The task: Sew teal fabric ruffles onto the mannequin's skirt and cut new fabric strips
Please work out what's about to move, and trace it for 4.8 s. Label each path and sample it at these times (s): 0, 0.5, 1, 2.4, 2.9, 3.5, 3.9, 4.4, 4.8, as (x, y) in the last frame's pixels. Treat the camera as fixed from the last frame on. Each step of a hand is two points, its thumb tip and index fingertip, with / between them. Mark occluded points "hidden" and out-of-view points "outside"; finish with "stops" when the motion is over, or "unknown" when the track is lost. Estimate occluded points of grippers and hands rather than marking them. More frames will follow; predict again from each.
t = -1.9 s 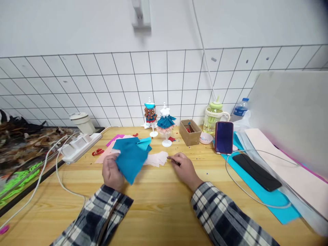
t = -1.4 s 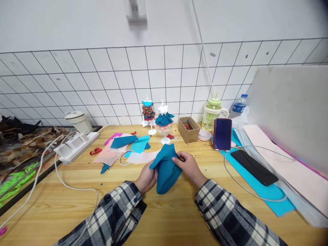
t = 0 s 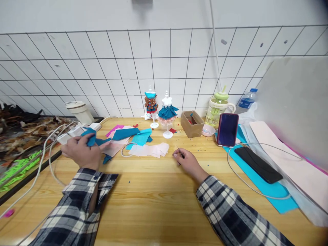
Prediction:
large jagged teal fabric piece: (90, 137) (87, 149) stops
teal fabric sheet: (125, 133) (131, 134) (141, 139) (157, 158) (159, 155) (147, 146) (149, 147) stops
small black thread snips: (181, 153) (179, 153) (181, 152) (179, 151) (183, 147) (168, 170) (168, 172) (168, 170) (168, 168)
left hand: (100, 139)/(95, 135) (128, 138)/(126, 133) (132, 140)/(136, 142) (141, 145)/(164, 150) (161, 161)/(158, 146) (153, 154)/(149, 141) (154, 156)/(151, 142) (155, 157)/(154, 147) (156, 158)/(155, 148)
right hand: (174, 154)/(174, 155) (174, 154)/(174, 155) (173, 152)/(172, 152) (173, 152)/(175, 155) (178, 147)/(176, 151) (167, 158)/(164, 169) (166, 159)/(162, 170) (165, 159)/(163, 170) (166, 159)/(165, 168)

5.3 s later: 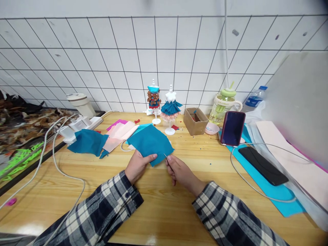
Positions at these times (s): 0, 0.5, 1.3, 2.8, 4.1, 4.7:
left hand: (158, 154)/(155, 143) (157, 154)/(156, 143) (157, 153)/(155, 141) (159, 155)/(155, 143) (160, 156)/(156, 144) (162, 159)/(158, 143)

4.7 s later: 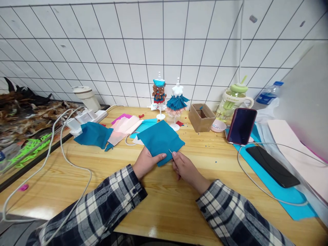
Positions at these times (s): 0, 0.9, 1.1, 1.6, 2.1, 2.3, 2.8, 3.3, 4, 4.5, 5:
left hand: (167, 154)/(163, 138) (166, 153)/(161, 137) (162, 147)/(158, 136) (164, 149)/(160, 137) (165, 152)/(162, 140) (166, 153)/(162, 141) (167, 152)/(162, 140) (167, 153)/(163, 141) (169, 155)/(164, 141) (168, 155)/(164, 142) (165, 151)/(163, 142)

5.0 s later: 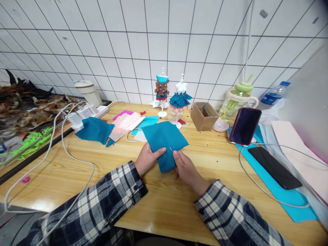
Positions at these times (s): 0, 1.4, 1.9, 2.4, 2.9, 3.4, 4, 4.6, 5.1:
teal fabric sheet: (165, 142) (167, 144) (168, 144) (166, 143) (166, 144) (168, 146) (169, 147) (170, 149) (168, 154)
left hand: (167, 148)/(165, 140) (170, 153)/(167, 140) (171, 154)/(168, 141) (168, 149)/(165, 138) (168, 149)/(165, 137) (170, 152)/(166, 137) (171, 156)/(167, 139) (168, 146)/(168, 140) (166, 144)/(167, 143)

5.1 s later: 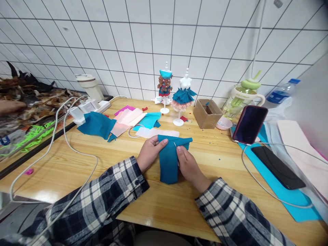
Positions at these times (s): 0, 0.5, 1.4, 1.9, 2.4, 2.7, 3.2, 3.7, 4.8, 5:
teal fabric sheet: (171, 150) (173, 146) (173, 146) (173, 148) (174, 148) (171, 150) (171, 154) (171, 153) (171, 156) (171, 157)
left hand: (169, 140)/(170, 139) (170, 141)/(170, 136) (171, 144)/(170, 137) (172, 145)/(170, 137) (173, 146)/(171, 138) (165, 139)/(166, 137) (171, 144)/(169, 141) stops

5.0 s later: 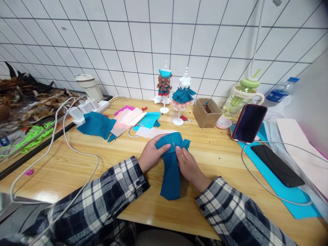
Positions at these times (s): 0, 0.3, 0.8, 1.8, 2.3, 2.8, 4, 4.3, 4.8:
left hand: (172, 145)/(171, 135) (173, 145)/(172, 134) (172, 143)/(169, 144) (171, 144)/(171, 145) (170, 143)/(170, 144) (172, 146)/(171, 148) (171, 145)/(170, 150) (173, 147)/(174, 149) (171, 146)/(174, 151)

